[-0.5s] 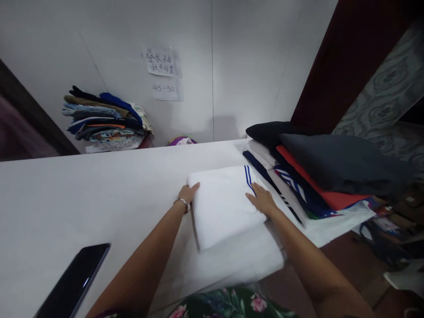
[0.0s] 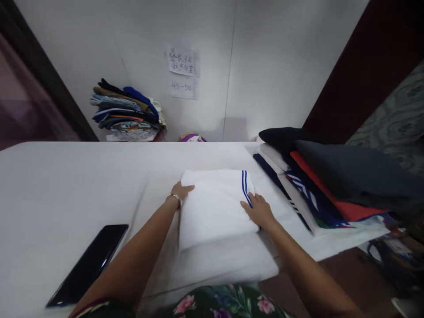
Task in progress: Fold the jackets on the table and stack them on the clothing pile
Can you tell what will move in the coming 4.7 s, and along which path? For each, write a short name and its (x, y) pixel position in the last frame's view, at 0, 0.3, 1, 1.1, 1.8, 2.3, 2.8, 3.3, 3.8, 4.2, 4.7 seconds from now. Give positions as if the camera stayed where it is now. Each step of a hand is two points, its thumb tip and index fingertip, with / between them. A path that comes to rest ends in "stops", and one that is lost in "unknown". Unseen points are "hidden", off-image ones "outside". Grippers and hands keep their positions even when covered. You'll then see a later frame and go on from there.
left hand: (197, 185)/(192, 182) (196, 181)/(183, 172) (203, 182)/(196, 177) (202, 186)/(196, 179) unknown
right hand: (245, 202)/(251, 193) (225, 188)/(231, 174) (227, 180)/(233, 173) (228, 180)/(233, 172) (222, 181)/(223, 172) (220, 175)/(225, 178) (220, 175)/(223, 171) (227, 193)/(228, 186) (253, 212)/(255, 200) (258, 235)/(257, 214) (264, 228)/(255, 213)

